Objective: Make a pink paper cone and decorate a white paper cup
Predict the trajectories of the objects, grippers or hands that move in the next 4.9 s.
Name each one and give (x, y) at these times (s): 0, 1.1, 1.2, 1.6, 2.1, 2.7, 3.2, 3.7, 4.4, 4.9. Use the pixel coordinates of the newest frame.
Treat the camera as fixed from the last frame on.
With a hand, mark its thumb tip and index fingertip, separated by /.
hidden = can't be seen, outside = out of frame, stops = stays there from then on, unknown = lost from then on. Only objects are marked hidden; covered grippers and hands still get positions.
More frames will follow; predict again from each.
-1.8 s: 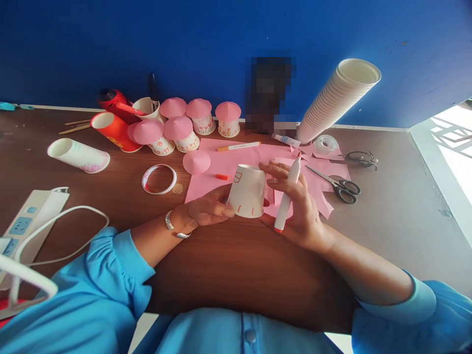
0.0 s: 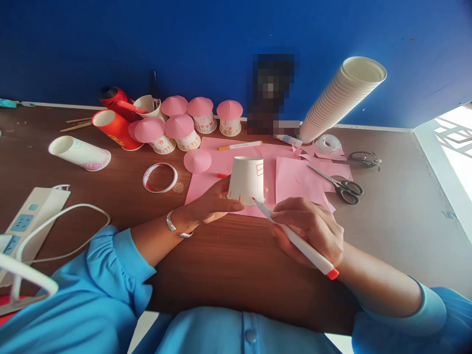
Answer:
white marker with red end: (296, 239) (311, 243) (312, 243) (309, 243) (305, 241) (310, 247) (292, 189) (283, 187) (303, 247) (298, 246)
left hand: (247, 208)/(261, 186) (240, 201)/(257, 185) (240, 201)/(257, 187) (239, 202)/(259, 188) (241, 202)/(256, 190) (242, 204)/(258, 191) (239, 209)/(261, 196) (259, 214)/(264, 181) (250, 208)/(257, 183) (250, 211)/(258, 185)
right hand: (273, 219)/(273, 223) (283, 221)/(282, 224) (284, 221)/(282, 225) (282, 223)/(281, 226) (279, 220)/(279, 224) (285, 227)/(280, 230) (256, 212)/(273, 172) (260, 204)/(264, 172) (277, 224)/(272, 228) (276, 225)/(270, 228)

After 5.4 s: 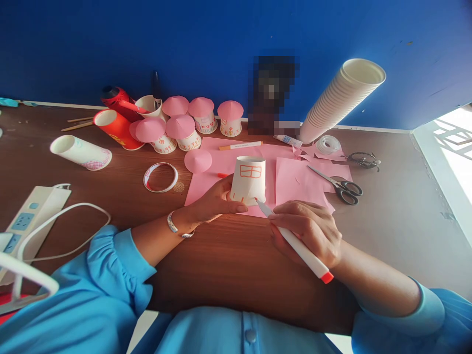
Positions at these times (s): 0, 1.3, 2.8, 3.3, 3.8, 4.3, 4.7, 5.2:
white marker with red end: (295, 242) (290, 243) (307, 204) (301, 196) (293, 200) (287, 201) (294, 205) (288, 235)
left hand: (251, 210)/(259, 186) (260, 216)/(253, 182) (237, 196)/(253, 183) (236, 189)/(256, 181) (241, 197)/(257, 183) (245, 206)/(256, 179) (248, 202)/(251, 174) (252, 204)/(251, 177)
right hand: (275, 222)/(269, 224) (270, 223)/(266, 227) (283, 205)/(280, 195) (273, 200)/(279, 187) (269, 200)/(272, 191) (271, 197)/(270, 195) (272, 204)/(272, 198) (271, 223)/(266, 219)

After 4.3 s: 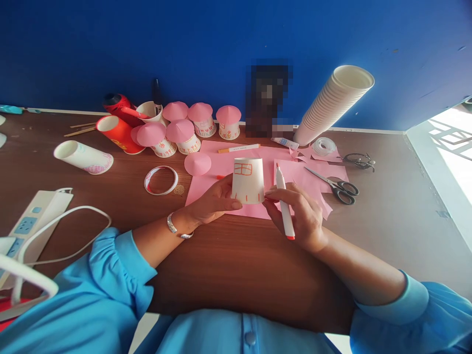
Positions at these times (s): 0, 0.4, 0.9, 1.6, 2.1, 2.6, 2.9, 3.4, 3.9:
white paper cup with drawn windows: (248, 181) (245, 177) (245, 177) (246, 179) (255, 187) (250, 191) stops
white marker with red end: (284, 202) (290, 205) (285, 234) (287, 234) (305, 177) (297, 173) (294, 174) (298, 177) (295, 174)
left hand: (243, 206)/(254, 181) (247, 203)/(249, 176) (250, 204)/(249, 178) (251, 208)/(250, 178) (255, 210)/(252, 180) (244, 202)/(244, 164) (228, 154)/(230, 143) (228, 152)/(232, 151) (222, 177)/(220, 178)
right hand: (269, 198)/(267, 196) (270, 204)/(268, 199) (269, 223)/(263, 219) (270, 223)/(265, 220) (290, 183)/(287, 173) (285, 176)/(281, 169) (282, 177)/(278, 164) (285, 172)/(279, 160) (286, 171)/(282, 166)

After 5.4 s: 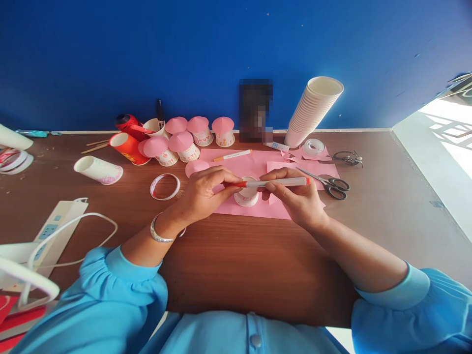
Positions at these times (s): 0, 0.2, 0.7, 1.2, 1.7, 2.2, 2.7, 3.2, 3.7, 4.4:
white paper cup with drawn windows: (246, 195) (246, 195) (246, 195) (246, 195) (246, 195) (246, 195) (247, 187) (242, 191) (242, 167) (244, 175)
white marker with red end: (277, 182) (276, 184) (270, 165) (267, 154) stops
red marker cap: (241, 184) (241, 186) (249, 168) (247, 155) stops
white marker with orange end: (237, 154) (237, 154) (237, 154) (238, 152) (267, 172) (288, 188) (267, 180) (269, 182) (312, 167) (276, 178)
orange marker cap: (218, 159) (218, 159) (224, 165) (231, 171) (239, 179) (242, 188) (227, 168) (218, 157) stops
left hand: (242, 188)/(244, 184) (244, 190)/(245, 186) (224, 164)/(229, 154) (223, 158)/(227, 157) (245, 179)/(247, 176) (241, 195)/(240, 191) (222, 171)/(225, 169) (227, 214)/(253, 187) (222, 161)/(250, 167) (236, 176)/(254, 177)
right hand: (265, 183)/(262, 181) (262, 187)/(259, 184) (270, 162)/(271, 159) (275, 162)/(275, 158) (263, 177)/(258, 176) (274, 183)/(267, 183) (247, 202)/(254, 176) (244, 199)/(251, 168) (317, 158)/(291, 164) (264, 175)/(261, 178)

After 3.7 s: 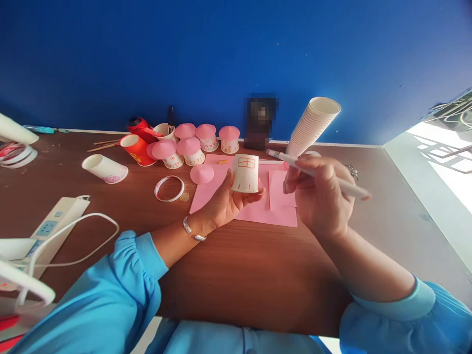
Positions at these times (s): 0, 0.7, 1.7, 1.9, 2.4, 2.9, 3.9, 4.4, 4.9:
white paper cup with drawn windows: (246, 173) (247, 180) (246, 191) (240, 200) (247, 175) (243, 178) (244, 180) stops
white marker with orange end: (317, 174) (277, 175) (354, 301) outside (310, 205) (279, 187) (275, 196) (275, 200) (274, 201)
left hand: (230, 165)/(255, 173) (243, 180)/(258, 183) (251, 230)/(258, 195) (245, 245)/(254, 206) (254, 199)/(261, 180) (249, 193)/(254, 176) (249, 198)/(253, 185) stops
right hand: (321, 166)/(298, 171) (270, 181)/(267, 184) (289, 233)/(289, 232) (276, 263)/(277, 258) (272, 182)/(272, 186) (262, 191)/(264, 192) (259, 199)/(260, 200) stops

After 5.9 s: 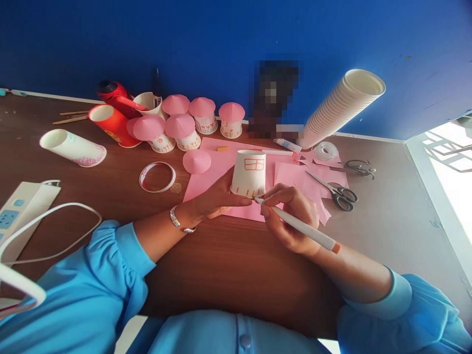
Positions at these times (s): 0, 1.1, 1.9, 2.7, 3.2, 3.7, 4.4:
white paper cup with drawn windows: (249, 174) (249, 173) (248, 174) (248, 173) (245, 174) (257, 186) (241, 213)
white marker with orange end: (297, 224) (308, 219) (305, 219) (307, 193) (290, 196) (300, 222) (310, 264)
left hand: (254, 203)/(258, 176) (247, 196)/(258, 178) (247, 197)/(257, 176) (239, 193)/(258, 173) (231, 194)/(258, 185) (259, 211)/(269, 178) (245, 245)/(252, 217)
right hand: (265, 207)/(269, 212) (271, 201)/(276, 206) (270, 201)/(275, 206) (276, 194)/(285, 162) (253, 206)/(272, 160) (267, 220)/(284, 184) (274, 249)/(275, 245)

